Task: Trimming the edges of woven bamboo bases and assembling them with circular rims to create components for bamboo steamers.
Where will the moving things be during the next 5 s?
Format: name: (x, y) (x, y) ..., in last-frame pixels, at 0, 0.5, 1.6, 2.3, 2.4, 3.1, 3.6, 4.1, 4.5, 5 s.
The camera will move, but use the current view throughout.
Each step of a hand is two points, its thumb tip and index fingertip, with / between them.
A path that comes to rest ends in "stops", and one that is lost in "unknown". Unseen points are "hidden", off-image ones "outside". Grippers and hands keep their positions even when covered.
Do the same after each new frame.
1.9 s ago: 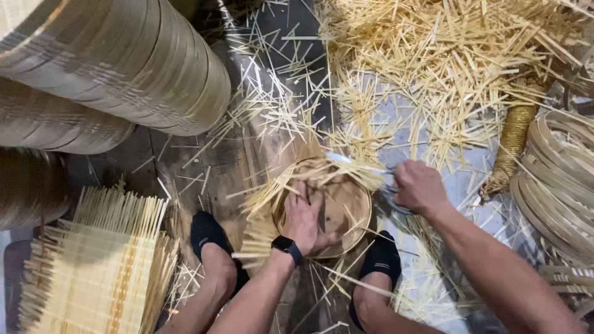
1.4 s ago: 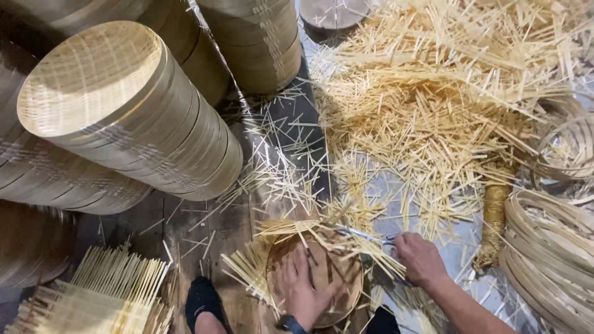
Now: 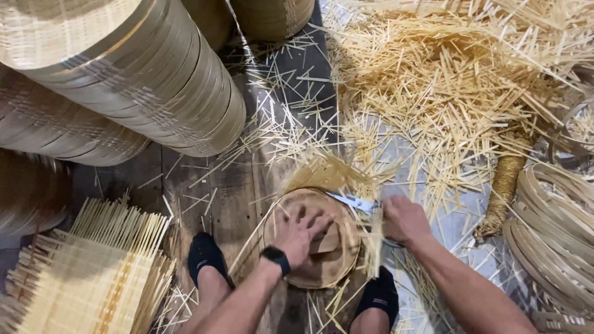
large metal scissors: (368, 208) hidden (367, 205) (426, 195) stops
round woven bamboo tray: (311, 238) (310, 234) (314, 235) (321, 239) (319, 242) (324, 241) (321, 229) (323, 230) (316, 207) (333, 219)
round wooden mold with block handle: (312, 238) (311, 235) (315, 237) (322, 241) (320, 243) (324, 243) (319, 229) (323, 231) (325, 217) (344, 234)
left hand: (312, 267)/(331, 214) (330, 260)/(325, 218) (312, 265)/(340, 229) (338, 191)/(332, 192) (340, 192)/(329, 189) (285, 221)/(280, 220) (290, 257)/(298, 255) (309, 266)/(313, 260) (290, 251)/(287, 226) (320, 230)/(315, 212)
right hand: (385, 222)/(388, 208) (393, 219)/(395, 208) (385, 219)/(391, 213) (365, 245)/(360, 233) (366, 237)/(363, 233) (367, 239)/(369, 243) (365, 251)/(361, 260) (361, 256)/(360, 261) (351, 235)/(354, 220) (359, 239)/(338, 237)

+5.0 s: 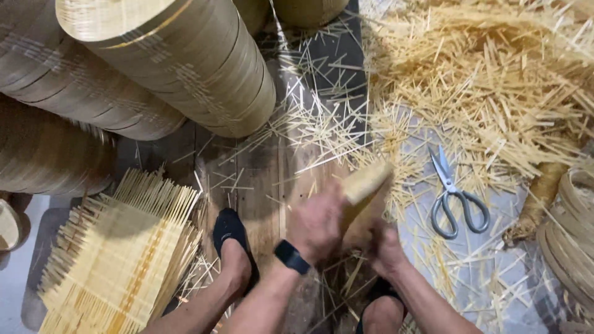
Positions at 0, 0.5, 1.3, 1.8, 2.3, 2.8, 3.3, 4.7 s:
round woven bamboo tray: (355, 193) (259, 175) (327, 199) (294, 71) outside outside hidden hidden
round wooden mold with block handle: (364, 218) (361, 228) (337, 221) (323, 217) (323, 217) (323, 217) (323, 217) hidden
woven bamboo mat: (121, 255) (121, 255) (121, 255) (121, 255) (121, 255) (121, 255) (111, 276) (320, 197)
left hand: (341, 202)/(337, 187) (209, 160)/(214, 158) (370, 245)/(361, 219) (254, 128)/(260, 127) (113, 50)/(121, 20) (151, 107)/(104, 71) (157, 270)/(154, 270) (300, 227)/(278, 209)
right hand: (378, 223)/(358, 221) (390, 239)/(379, 231) (383, 247)/(380, 240) (385, 251)/(383, 246) (385, 257)/(383, 252) (387, 256)/(385, 250) (384, 254)/(381, 249) (353, 229)/(369, 206)

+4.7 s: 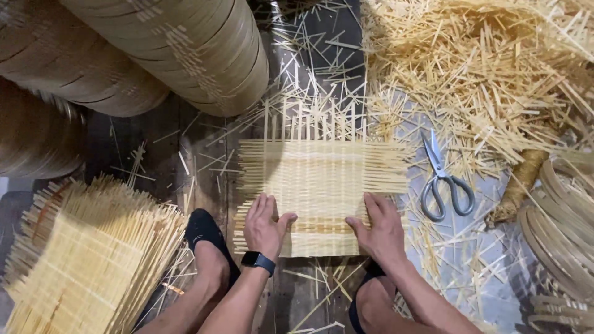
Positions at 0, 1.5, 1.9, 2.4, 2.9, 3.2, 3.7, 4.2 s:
circular bamboo rim: hidden outside (460, 220) outside (363, 160) (356, 199) (328, 195) (325, 193)
left hand: (294, 215)/(270, 197) (315, 239)/(319, 196) (393, 172)/(411, 174) (348, 199)/(356, 247) (277, 172)/(296, 182) (284, 162)/(287, 181) (267, 179)/(271, 176) (278, 190)/(273, 181)
right hand: (350, 219)/(367, 195) outside (448, 246)/(455, 215) (354, 273)/(362, 266) (477, 167)/(449, 173) (455, 177)/(446, 211) (382, 186)/(383, 182) (374, 186)/(379, 180)

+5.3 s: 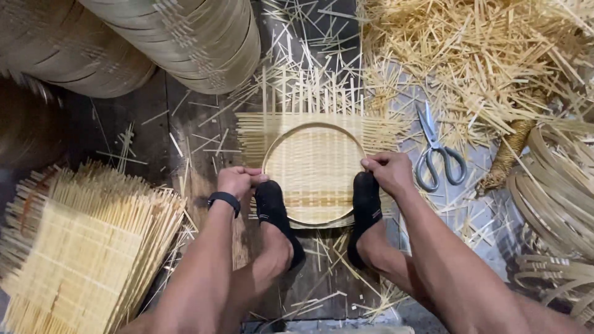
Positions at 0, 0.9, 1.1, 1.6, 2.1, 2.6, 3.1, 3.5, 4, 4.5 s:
woven bamboo mat: (314, 167) (327, 144) (321, 147) (323, 130) (325, 153) (326, 146) (315, 155) (302, 197) (323, 167) (331, 139)
circular bamboo rim: (315, 174) (325, 157) (321, 161) (323, 140) (324, 158) (325, 152) (315, 158) (303, 201) (323, 169) (332, 153)
left hand: (265, 176)/(260, 172) (315, 120)/(314, 114) (312, 122)/(313, 116) (316, 106)/(312, 115) (314, 115)/(308, 127) (290, 100)/(289, 101) (288, 132)/(284, 139) (344, 268)/(372, 260) (301, 170)/(301, 161) (256, 144)/(265, 142)
right hand: (366, 161)/(371, 158) (312, 209)/(302, 180) (307, 211)/(298, 184) (328, 110)/(326, 108) (343, 121)/(349, 132) (304, 112)/(310, 117) (306, 111)/(310, 109) (472, 156)/(478, 152) (397, 196)/(400, 190) (395, 146)/(388, 153)

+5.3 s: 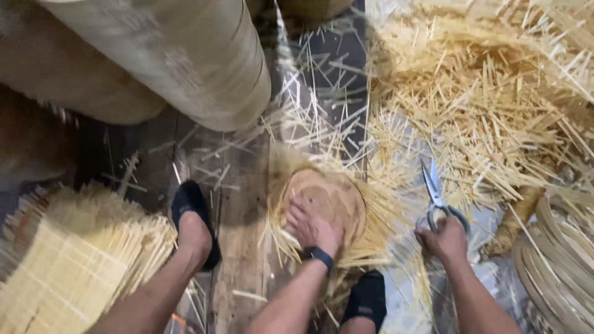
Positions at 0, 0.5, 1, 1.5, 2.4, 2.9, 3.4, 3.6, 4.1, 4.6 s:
large metal scissors: (438, 203) (439, 230) (390, 217) (385, 210) (383, 205) (394, 211) (378, 208) (388, 207) (376, 204) (385, 210)
round wooden mold with block handle: (323, 206) (321, 220) (325, 227) (327, 230) (327, 227) (323, 230) (324, 233) (320, 223) (322, 230) (320, 230)
woven bamboo mat: (325, 212) (321, 227) (324, 230) (327, 232) (327, 229) (322, 231) (323, 233) (319, 224) (322, 229) (321, 231)
circular bamboo rim: (323, 208) (321, 220) (325, 226) (328, 230) (327, 227) (324, 229) (324, 233) (321, 223) (322, 230) (321, 231)
left hand: (340, 219)/(290, 202) (330, 243)/(330, 198) (333, 245)/(320, 195) (328, 248)/(332, 199) (350, 251)/(335, 209) (335, 257)/(340, 211) (335, 266)/(342, 223) (347, 237)/(309, 198) (336, 260)/(331, 204) (331, 257)/(320, 200)
right hand: (421, 231)/(444, 224) (422, 254)/(437, 250) (401, 232)/(407, 225) (390, 225)/(406, 212) (395, 221)/(407, 212) (391, 232)/(418, 217) (389, 228)/(403, 213) (400, 226)/(408, 214) (397, 214)/(400, 206) (401, 226)/(408, 218)

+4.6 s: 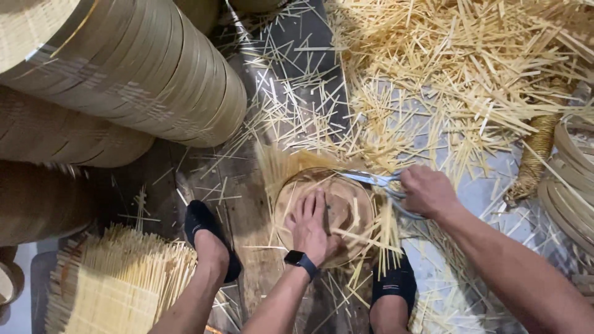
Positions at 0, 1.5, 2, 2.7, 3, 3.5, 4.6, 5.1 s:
large metal scissors: (382, 182) (370, 180) (376, 180) (426, 150) (464, 157) stops
round wooden mold with block handle: (325, 217) (320, 220) (322, 221) (321, 223) (336, 232) (335, 232) (338, 225) (339, 224)
woven bamboo mat: (325, 217) (320, 220) (322, 221) (321, 223) (336, 232) (335, 230) (338, 225) (340, 224)
circular bamboo rim: (325, 217) (320, 220) (322, 221) (321, 223) (336, 232) (335, 230) (338, 225) (340, 224)
left hand: (339, 240)/(316, 188) (345, 239)/(340, 208) (334, 258)/(343, 228) (336, 243)/(343, 220) (308, 191)/(295, 183) (341, 183)/(328, 179) (308, 255)/(308, 245) (339, 267)/(339, 256)
right hand: (405, 194)/(411, 185) (390, 199)/(392, 174) (400, 185)/(392, 174) (417, 158)/(427, 161) (434, 195)/(450, 187) (372, 216)/(378, 218) (374, 247)/(377, 256) (376, 246)/(375, 248)

